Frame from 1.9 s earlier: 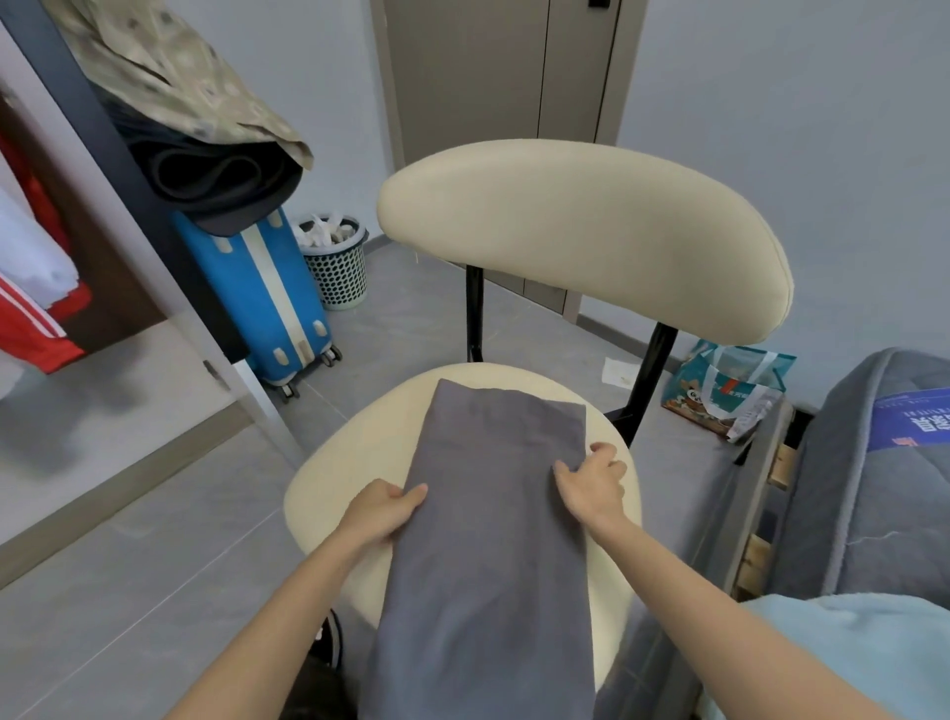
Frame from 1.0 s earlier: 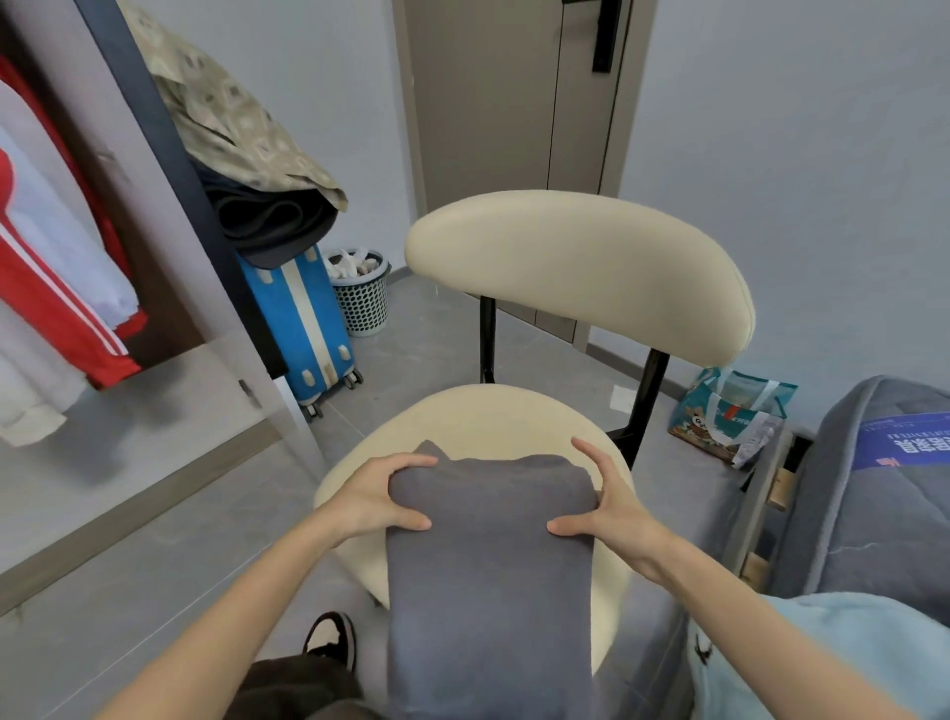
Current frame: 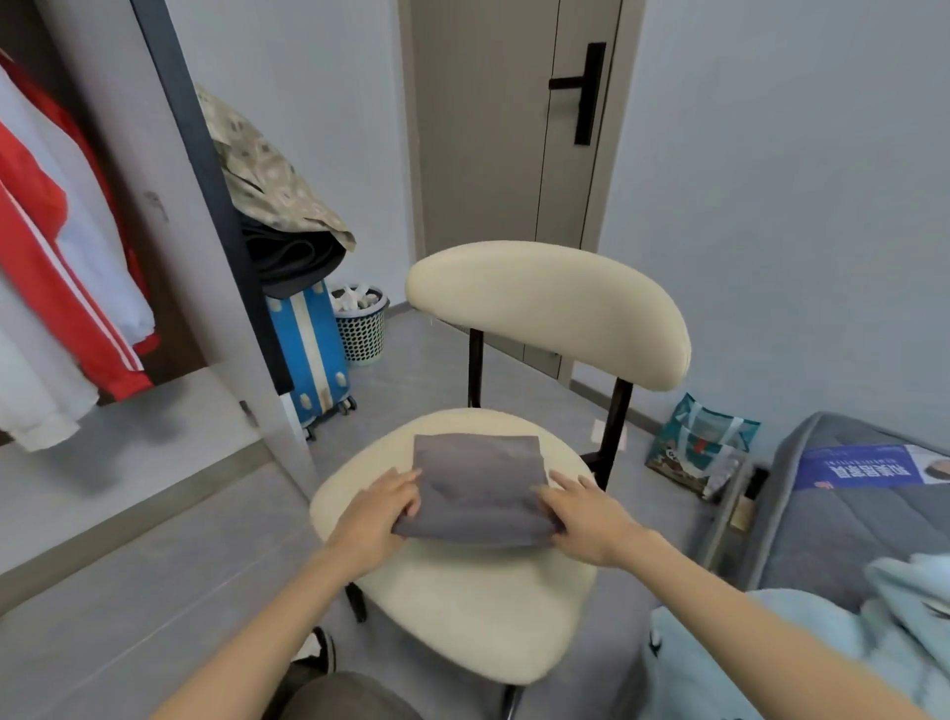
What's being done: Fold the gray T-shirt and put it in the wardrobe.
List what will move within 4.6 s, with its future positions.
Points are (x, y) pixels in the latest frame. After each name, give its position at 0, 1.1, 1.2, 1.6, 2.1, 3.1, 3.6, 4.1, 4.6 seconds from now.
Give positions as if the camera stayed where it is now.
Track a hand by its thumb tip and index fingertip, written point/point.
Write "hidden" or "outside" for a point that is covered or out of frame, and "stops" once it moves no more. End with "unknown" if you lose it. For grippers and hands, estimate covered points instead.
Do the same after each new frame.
gray T-shirt: (477, 488) (500, 520) (494, 529) (481, 530) (484, 531) (479, 535) (403, 472) (55, 225) outside
left hand: (401, 531)/(407, 518) (435, 487)/(430, 495) (428, 496)/(426, 501) (408, 513)/(412, 530) (471, 504)/(468, 474) (434, 508)/(413, 489) (354, 456)/(343, 437) outside outside
right hand: (556, 526)/(545, 510) (563, 491)/(573, 487) (559, 495)/(565, 491) (545, 500)/(558, 494) (494, 509)/(491, 481) (516, 509)/(540, 493) (447, 443)/(461, 423) (142, 174)/(168, 170) outside

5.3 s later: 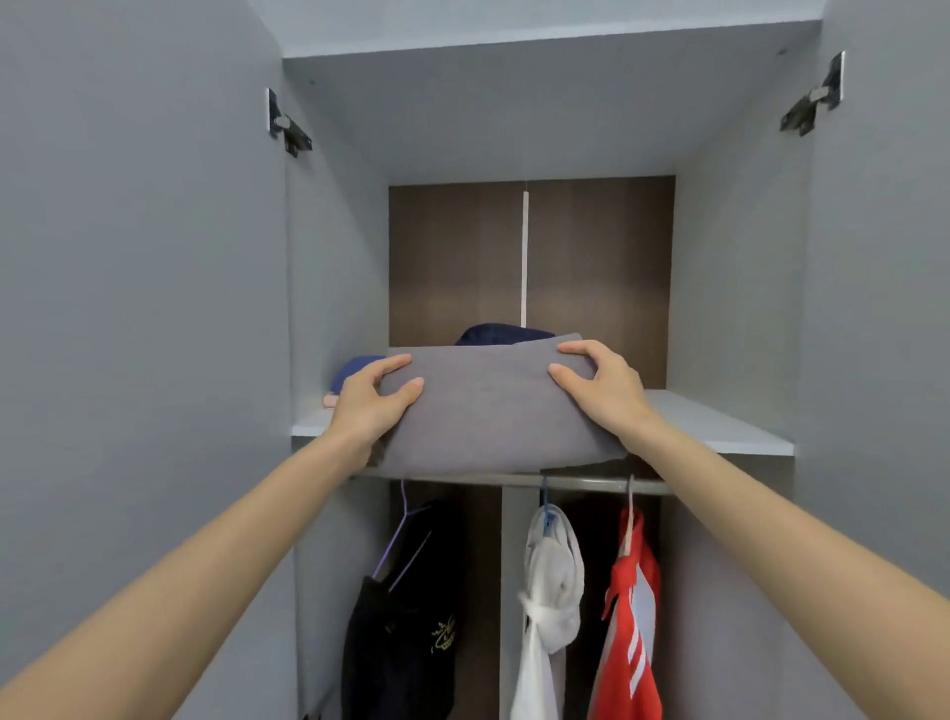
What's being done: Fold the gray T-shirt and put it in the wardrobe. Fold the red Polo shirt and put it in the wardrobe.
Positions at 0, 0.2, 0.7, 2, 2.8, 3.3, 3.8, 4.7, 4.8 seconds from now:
gray T-shirt: (487, 408) (517, 365) (633, 362) (646, 390) (670, 401) stops
left hand: (420, 374)/(407, 352) (456, 335)/(447, 317) (586, 345)/(580, 325) (633, 401)/(632, 380) (643, 438)/(648, 409) outside/(777, 707) unknown
right hand: (553, 362)/(557, 346) (565, 329)/(569, 318) (675, 339)/(682, 330) (668, 405)/(666, 383) (717, 447)/(701, 434) outside unknown

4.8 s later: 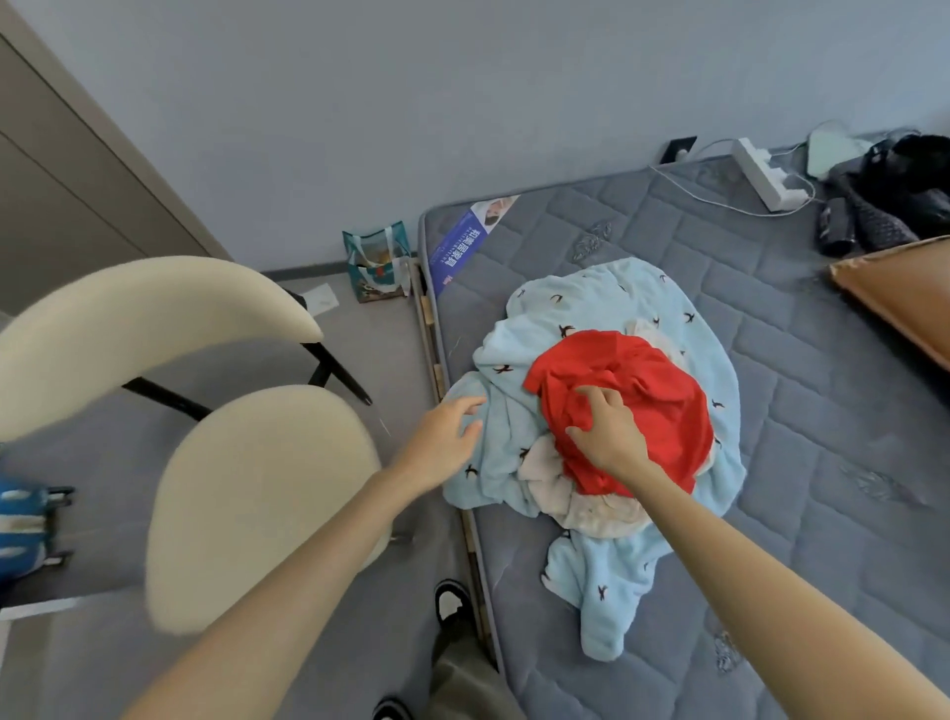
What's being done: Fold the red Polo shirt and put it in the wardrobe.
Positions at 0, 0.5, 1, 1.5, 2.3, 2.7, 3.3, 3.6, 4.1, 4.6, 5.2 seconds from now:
red Polo shirt: (623, 408) (566, 381) (28, 469) outside outside outside outside outside outside outside outside
left hand: (476, 419)/(481, 395) (468, 397)/(473, 370) (216, 391)/(216, 370) outside outside outside outside outside outside outside outside
right hand: (574, 429)/(578, 391) (548, 363)/(553, 374) (186, 265)/(167, 268) outside outside outside outside outside outside outside outside

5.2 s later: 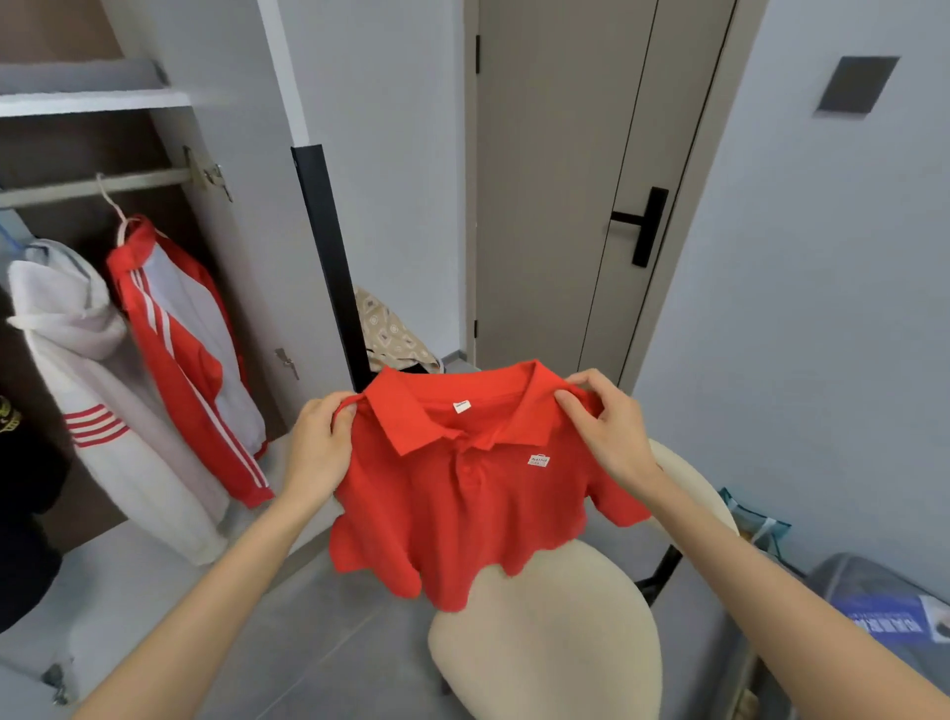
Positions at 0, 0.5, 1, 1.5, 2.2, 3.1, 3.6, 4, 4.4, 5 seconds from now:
red Polo shirt: (468, 490) (538, 671) (547, 677) (549, 624) (555, 663) (566, 674) (573, 675) (572, 677) (561, 678) (544, 657)
left hand: (346, 403)/(360, 395) (421, 488)/(421, 537) (473, 536)/(477, 549) (485, 521)/(489, 529) (569, 632)/(576, 604) (599, 682)/(589, 635) (598, 684)/(589, 632) (595, 674)/(586, 634) (502, 643)/(480, 612) (415, 589)/(415, 594)
right hand: (558, 390)/(559, 394) (661, 515)/(666, 529) (638, 546)/(636, 564) (602, 525)/(596, 526) (632, 614)/(653, 609) (679, 657)/(675, 676) (686, 637)/(692, 635) (629, 598)/(627, 589) (560, 648)/(555, 619) (547, 643)/(535, 614)

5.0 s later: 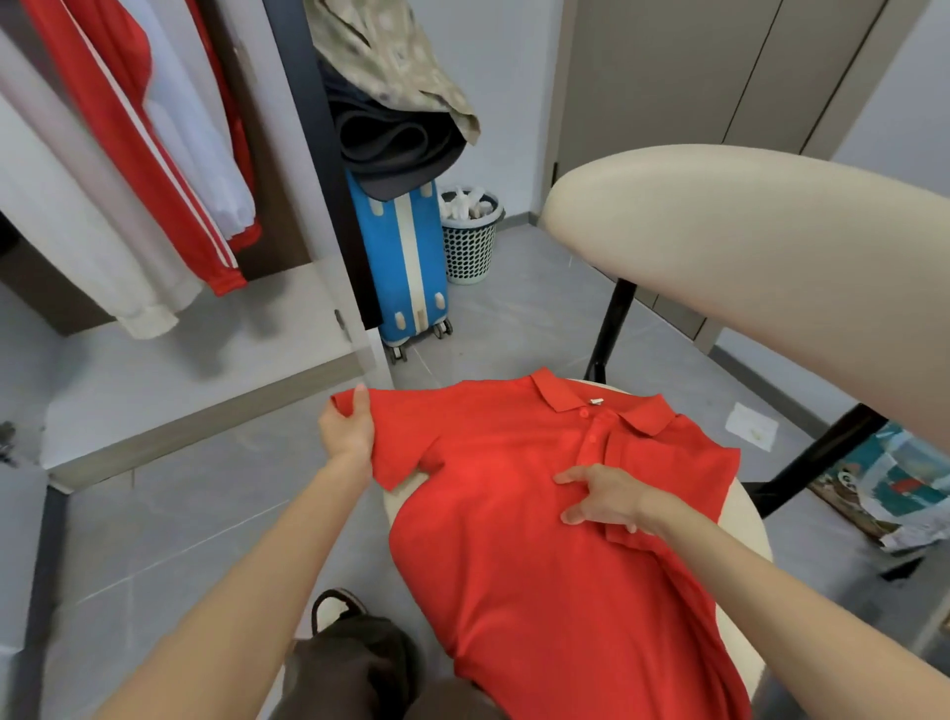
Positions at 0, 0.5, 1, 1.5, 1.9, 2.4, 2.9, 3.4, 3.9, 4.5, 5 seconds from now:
red Polo shirt: (557, 542) (559, 548) (567, 550) (555, 550) (557, 541) (559, 530) (558, 526) (566, 502) (581, 589) (567, 618) (568, 632)
left hand: (361, 386)/(365, 399) (512, 353)/(503, 339) (496, 523)/(500, 434) (452, 484)/(455, 473) (445, 476)/(435, 459) (520, 425)/(532, 374) (529, 425)/(518, 387) (519, 340)/(519, 331) (463, 463)/(492, 449) (507, 569)/(490, 495) (453, 623)/(476, 547)
right hand: (564, 516)/(554, 475) (603, 499)/(592, 478) (571, 443)/(558, 432) (492, 382)/(501, 380) (550, 385)/(541, 378) (651, 469)/(677, 408) (655, 460)/(677, 444) (703, 380)/(706, 376) (704, 520)/(697, 499) (634, 650)/(644, 586) (654, 683)/(630, 637)

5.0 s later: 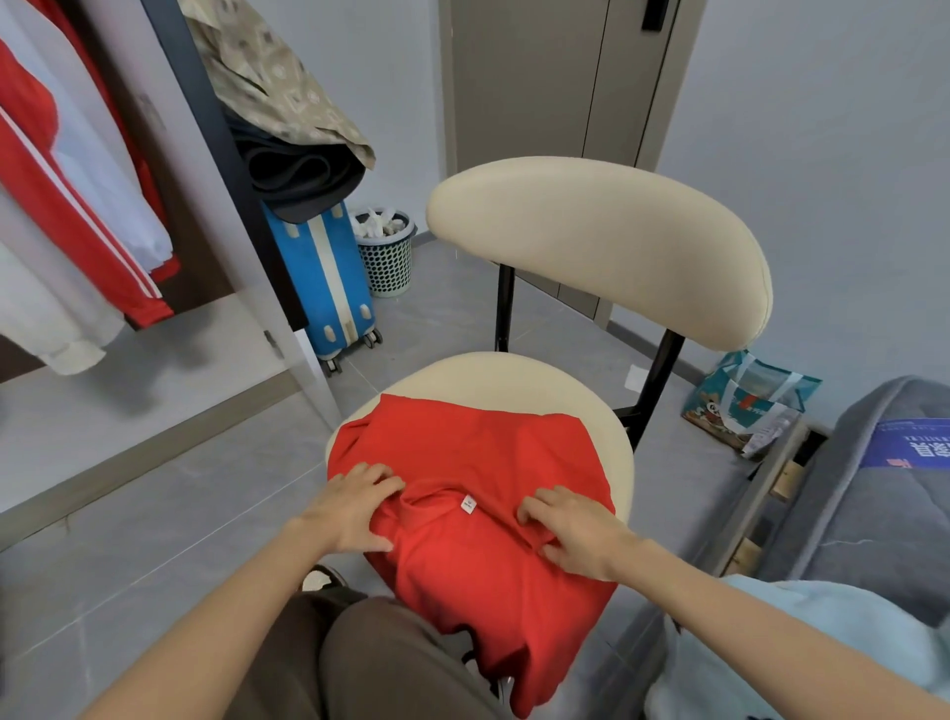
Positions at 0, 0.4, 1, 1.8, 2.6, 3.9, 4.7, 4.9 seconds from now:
red Polo shirt: (482, 527) (483, 515) (487, 509) (493, 469) (485, 493) (488, 494) (506, 520) (505, 519)
left hand: (392, 537)/(406, 481) (416, 459)/(418, 449) (427, 463)/(437, 390) (443, 361)/(437, 336) (376, 509)/(422, 468) (481, 449)/(474, 418) (460, 462)/(434, 454) (470, 467)/(446, 483)
right hand: (541, 539)/(523, 514) (534, 475)/(534, 464) (533, 476)/(541, 405) (563, 371)/(578, 355) (584, 520)/(563, 486) (544, 472)/(571, 443) (552, 449)/(543, 429) (547, 475)/(589, 475)

